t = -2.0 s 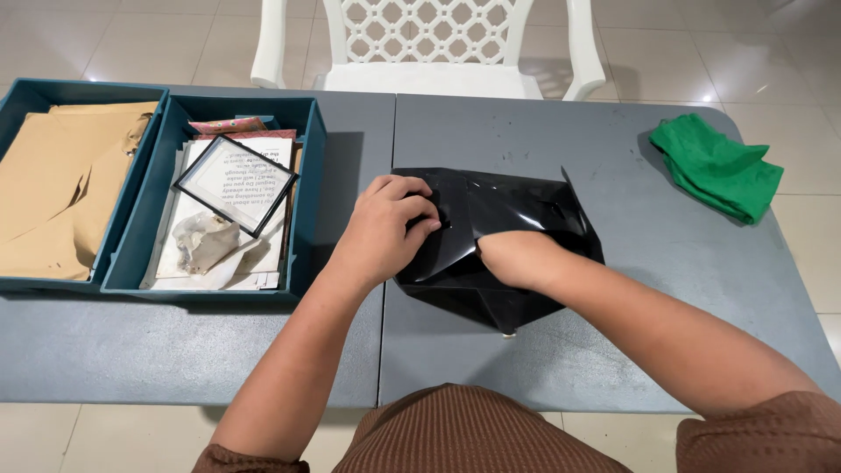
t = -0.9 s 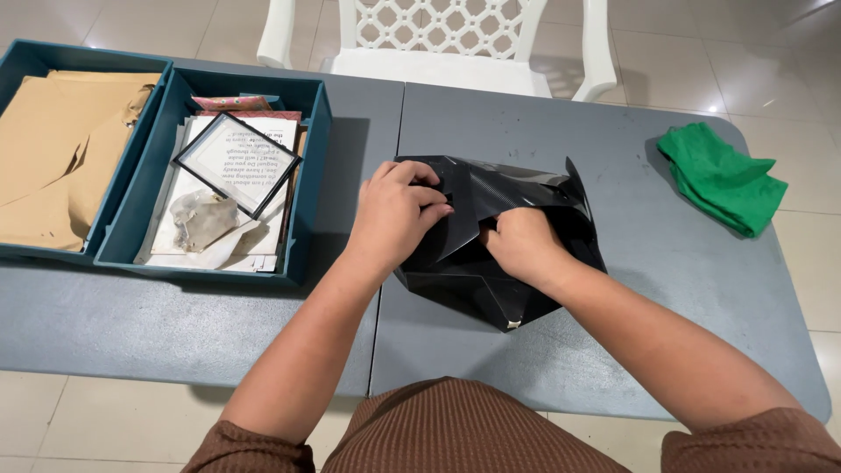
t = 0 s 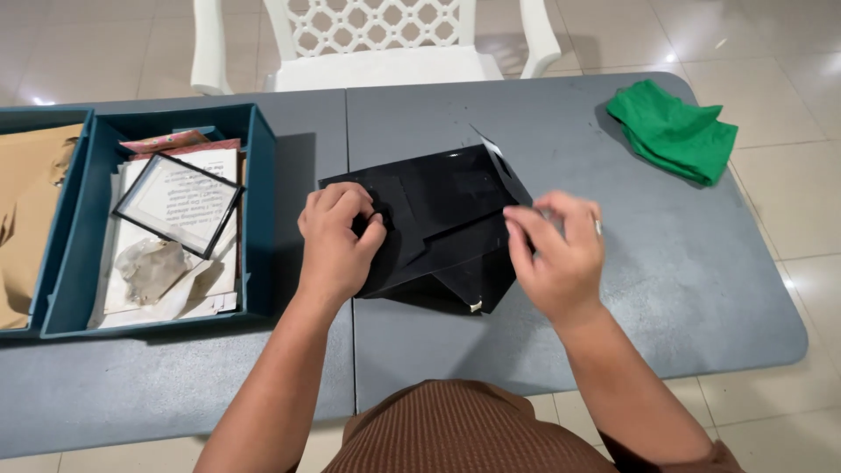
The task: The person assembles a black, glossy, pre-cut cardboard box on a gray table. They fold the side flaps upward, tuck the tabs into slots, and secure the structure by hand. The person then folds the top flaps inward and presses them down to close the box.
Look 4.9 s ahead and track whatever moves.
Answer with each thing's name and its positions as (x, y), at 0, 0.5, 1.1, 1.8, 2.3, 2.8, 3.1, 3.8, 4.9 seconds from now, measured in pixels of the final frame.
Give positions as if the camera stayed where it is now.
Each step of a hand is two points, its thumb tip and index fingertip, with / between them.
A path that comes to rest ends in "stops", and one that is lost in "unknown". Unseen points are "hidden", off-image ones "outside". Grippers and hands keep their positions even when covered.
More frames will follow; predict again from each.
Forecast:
black glossy cardboard box: (427, 223) (425, 223) (427, 217) (416, 226) (418, 226) (421, 230) (432, 231) (433, 238) (431, 244)
left hand: (377, 222)/(368, 221) (373, 211)/(369, 207) (366, 212)/(360, 208) (361, 228)/(355, 227) (366, 229)/(356, 221) (374, 224)/(369, 220) (378, 234)/(371, 227) (376, 270)/(374, 220) (370, 274)/(367, 209)
right hand: (521, 226)/(509, 215) (479, 228)/(476, 184) (494, 201)/(445, 171) (485, 228)/(458, 194) (491, 221)/(470, 191) (447, 214)/(479, 176) (385, 242)/(381, 221) (396, 242)/(394, 233) (383, 249)/(385, 239)

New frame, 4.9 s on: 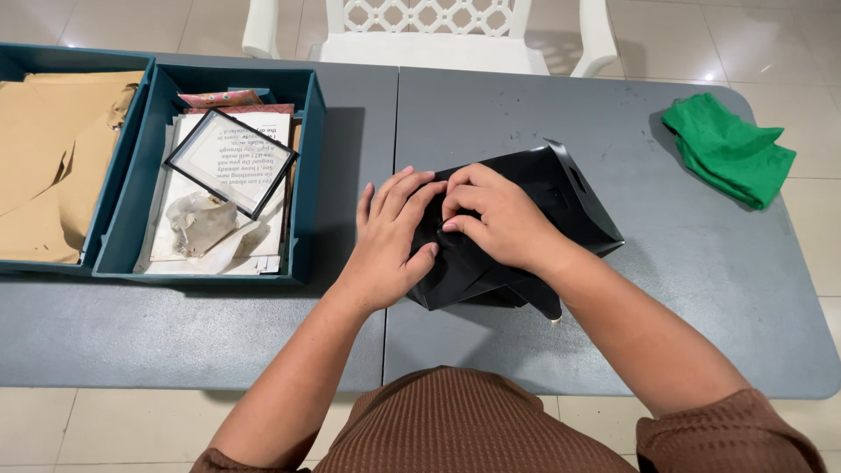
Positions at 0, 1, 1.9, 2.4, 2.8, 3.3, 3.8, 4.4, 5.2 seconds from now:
black glossy cardboard box: (499, 229) (497, 230) (516, 238) (522, 236) (513, 223) (504, 206) (500, 201) (493, 201) (515, 219)
left hand: (435, 252)/(440, 187) (434, 244)/(445, 187) (449, 222)/(453, 213) (462, 216)/(459, 219) (455, 209)/(453, 212) (450, 210)/(450, 213) (453, 213)/(451, 215) (453, 213)/(452, 214) (457, 224)/(455, 227)
right hand: (450, 229)/(453, 218) (480, 205)/(481, 195) (586, 239)/(592, 200) (591, 205)/(606, 182) (558, 230)/(559, 201) (527, 203)/(559, 173) (527, 184)/(554, 154) (530, 179)/(547, 140) (545, 178)/(535, 173)

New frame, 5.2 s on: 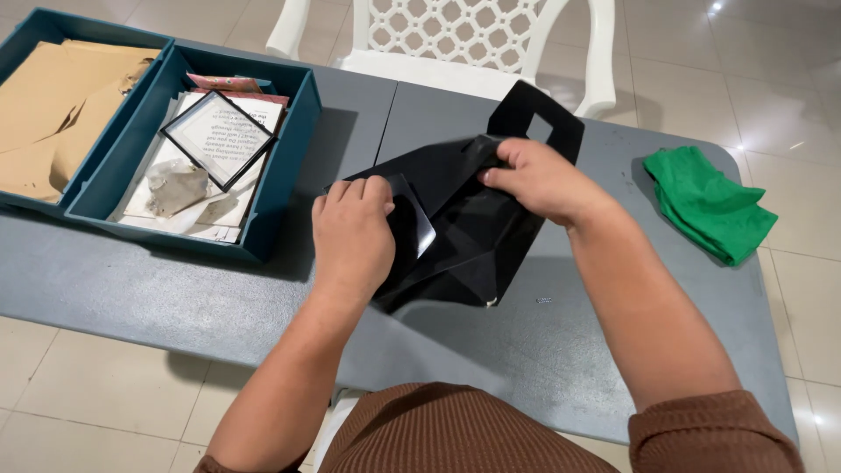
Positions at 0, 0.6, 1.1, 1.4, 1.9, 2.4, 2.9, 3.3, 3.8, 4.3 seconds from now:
black glossy cardboard box: (449, 210) (463, 214) (460, 216) (461, 214) (463, 216) (462, 214) (464, 217) (465, 217) (465, 216) (466, 228)
left hand: (386, 202)/(384, 205) (393, 208)/(393, 210) (392, 213)/(394, 212) (398, 220)/(402, 214) (398, 225)/(403, 219) (399, 223)/(404, 218) (403, 224)/(407, 220) (402, 223)/(408, 218) (403, 225)/(409, 218) (412, 238)/(420, 228)
right hand: (487, 177)/(480, 173) (507, 201)/(487, 184) (501, 192)/(498, 181) (508, 188)/(507, 178) (509, 199)/(497, 176) (513, 203)/(500, 191) (512, 215)/(489, 177) (516, 213)/(496, 196) (521, 197)/(536, 197) (530, 202)/(559, 190)

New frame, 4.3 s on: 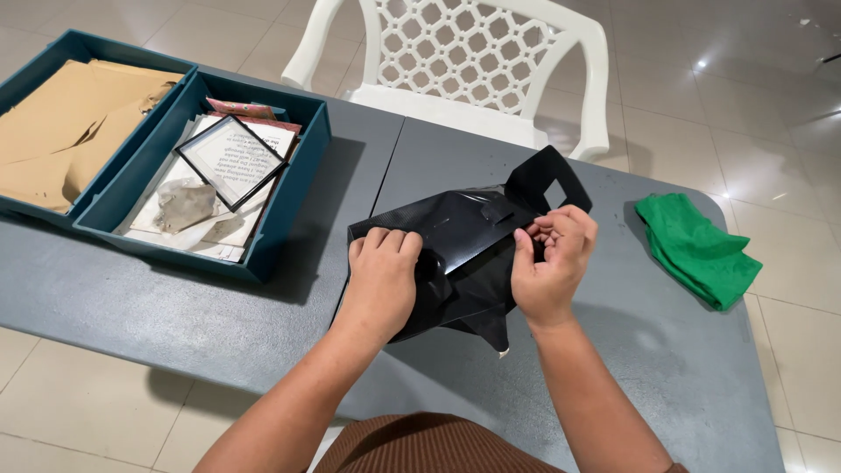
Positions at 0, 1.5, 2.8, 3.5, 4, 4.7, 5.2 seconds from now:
left hand: (408, 260)/(416, 251) (407, 259)/(416, 246) (412, 256)/(421, 242) (481, 268)/(494, 223) (478, 266)/(492, 246) (472, 262)/(506, 247) (474, 265)/(498, 251)
right hand: (521, 231)/(549, 221) (502, 251)/(508, 214) (511, 241)/(507, 232) (520, 248)/(515, 240) (513, 245)/(512, 245) (515, 259)/(517, 252) (519, 275)/(524, 257)

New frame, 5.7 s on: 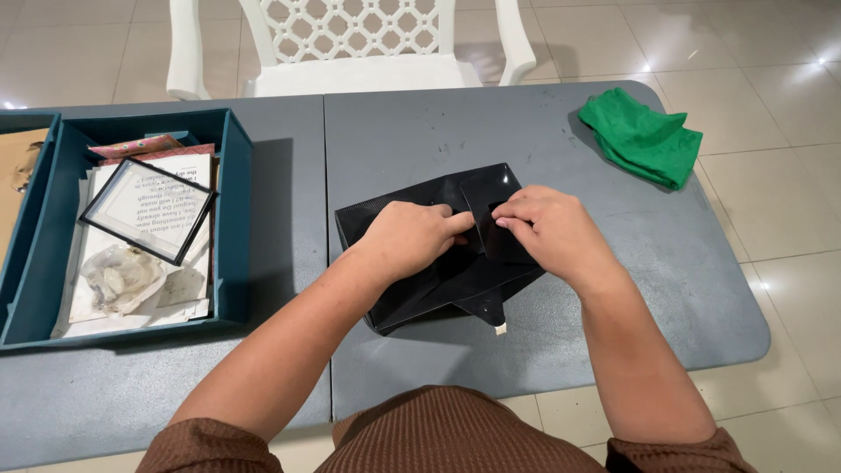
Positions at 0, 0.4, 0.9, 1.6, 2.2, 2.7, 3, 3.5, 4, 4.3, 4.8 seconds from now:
black glossy cardboard box: (440, 244) (438, 244) (438, 246) (435, 248) (430, 241) (432, 238) (430, 237) (426, 234) stops
left hand: (453, 238)/(464, 223) (458, 236)/(461, 200) (466, 242)/(473, 229) (410, 266)/(441, 238) (388, 227)/(379, 225) (377, 203)/(360, 214) (377, 205)/(359, 211) (368, 220)/(353, 218) (365, 216)/(353, 211) (363, 202)/(350, 202) (364, 208)/(348, 178)
right hand: (504, 221)/(497, 213) (502, 218)/(497, 211) (503, 212)/(500, 212) (490, 199)/(490, 200) (498, 192)/(493, 188) (488, 192)/(490, 189) (482, 199)/(484, 194) stops

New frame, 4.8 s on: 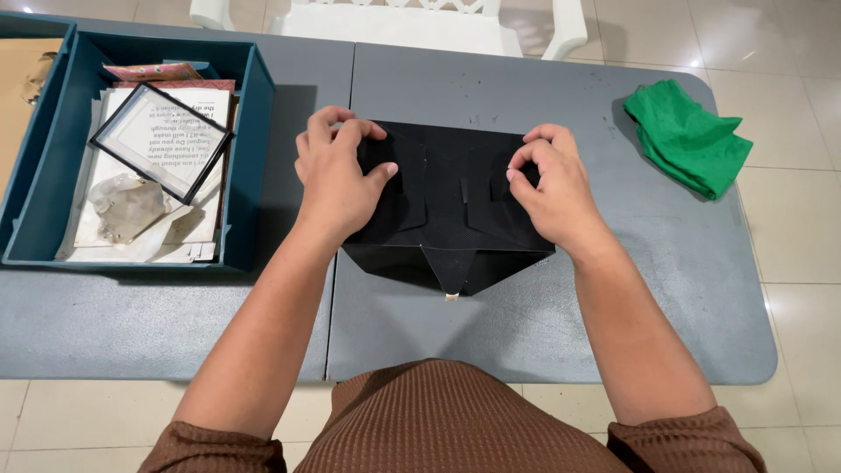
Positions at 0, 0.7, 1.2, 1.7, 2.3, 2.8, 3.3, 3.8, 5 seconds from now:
left hand: (390, 173)/(379, 138) (389, 175)/(363, 128) (396, 177)/(360, 133) (398, 167)/(394, 159) (397, 146)/(392, 148) (395, 148)/(392, 151) (393, 147)/(391, 150) (391, 147)/(390, 150) (369, 146)/(349, 104)
right hand: (512, 176)/(518, 171) (502, 182)/(537, 114) (509, 180)/(528, 134) (510, 183)/(510, 157) (511, 162)/(516, 158) (517, 170)/(517, 149) (444, 265)/(433, 215) (447, 240)/(428, 217) (504, 205)/(530, 153)

